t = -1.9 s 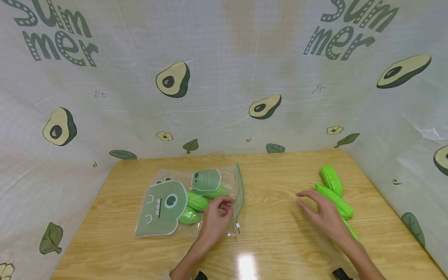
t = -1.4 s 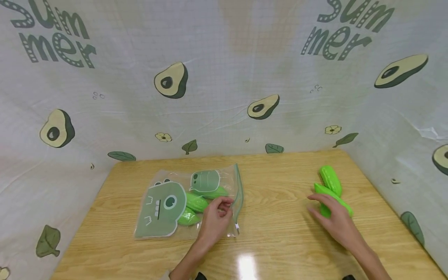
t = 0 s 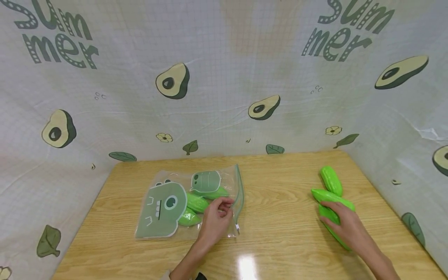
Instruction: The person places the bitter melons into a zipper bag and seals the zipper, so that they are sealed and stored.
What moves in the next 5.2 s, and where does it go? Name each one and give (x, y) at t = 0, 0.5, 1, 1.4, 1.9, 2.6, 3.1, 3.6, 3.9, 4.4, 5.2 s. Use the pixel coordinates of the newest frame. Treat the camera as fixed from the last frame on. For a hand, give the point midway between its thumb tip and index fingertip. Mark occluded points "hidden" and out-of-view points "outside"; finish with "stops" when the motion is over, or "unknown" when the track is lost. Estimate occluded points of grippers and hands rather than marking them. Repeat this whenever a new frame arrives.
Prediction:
green bitter melon: (335, 226) (335, 227) (328, 223) (319, 217) (307, 210) (290, 200) (282, 194) (273, 189) (267, 186) (259, 183) (248, 179)
right hand: (326, 214) (326, 213) (322, 206) (317, 199) (310, 193) (298, 185) (292, 181) (284, 176) (279, 174) (273, 171) (262, 169)

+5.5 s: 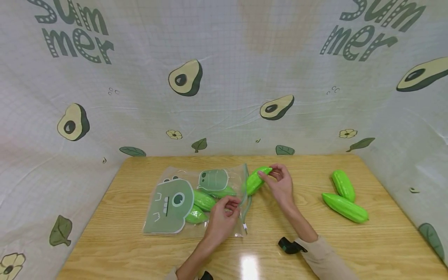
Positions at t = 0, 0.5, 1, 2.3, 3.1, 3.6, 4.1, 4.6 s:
green bitter melon: (255, 180) (251, 182) (249, 184) (244, 188) (239, 187) (235, 187) (231, 185) (228, 184)
right hand: (268, 171) (262, 173) (261, 175) (257, 185) (252, 185) (249, 186) (246, 185) (244, 185)

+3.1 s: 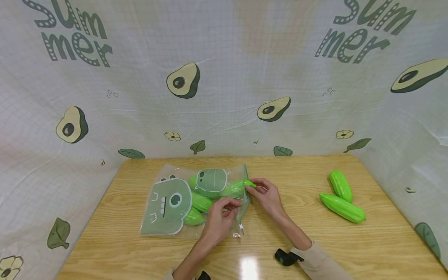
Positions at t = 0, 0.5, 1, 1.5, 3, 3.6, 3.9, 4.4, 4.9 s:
green bitter melon: (237, 188) (233, 187) (229, 186) (226, 185) (216, 184) stops
right hand: (250, 186) (247, 187) (244, 186) (242, 186) (236, 186) (242, 187) (247, 188) (253, 190) (263, 191)

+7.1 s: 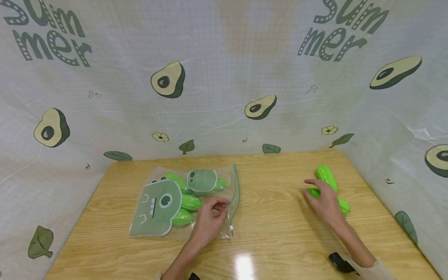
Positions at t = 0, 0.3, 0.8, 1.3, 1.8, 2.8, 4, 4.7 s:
green bitter melon: (330, 201) (330, 201) (329, 201) (328, 200) (323, 203) (302, 196) (279, 190) (265, 185)
right hand: (308, 188) (312, 190) (315, 194) (317, 194) (316, 189) (307, 180) (289, 175) (276, 171)

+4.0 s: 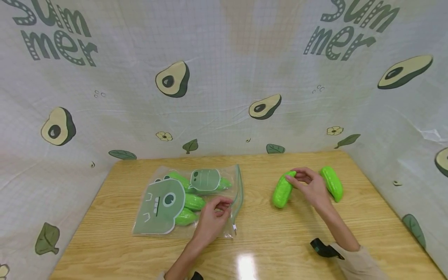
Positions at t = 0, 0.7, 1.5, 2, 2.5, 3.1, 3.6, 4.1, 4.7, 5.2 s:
green bitter melon: (283, 191) (269, 185) (253, 183) (248, 184) (242, 187) (236, 191) (232, 192) (226, 194) (222, 194) (218, 194)
right hand: (293, 175) (280, 172) (265, 172) (259, 173) (252, 177) (246, 179) (243, 182) (239, 184) (236, 187) (233, 186)

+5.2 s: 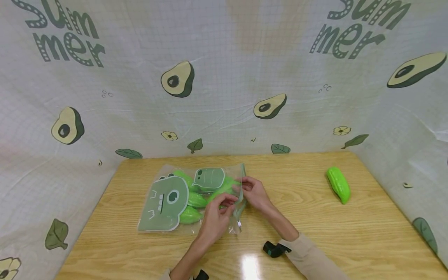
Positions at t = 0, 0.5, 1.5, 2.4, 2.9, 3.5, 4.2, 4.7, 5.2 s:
right hand: (237, 186) (234, 185) (237, 188) (249, 185) (259, 185) (272, 185) (289, 184) (302, 185) (315, 185)

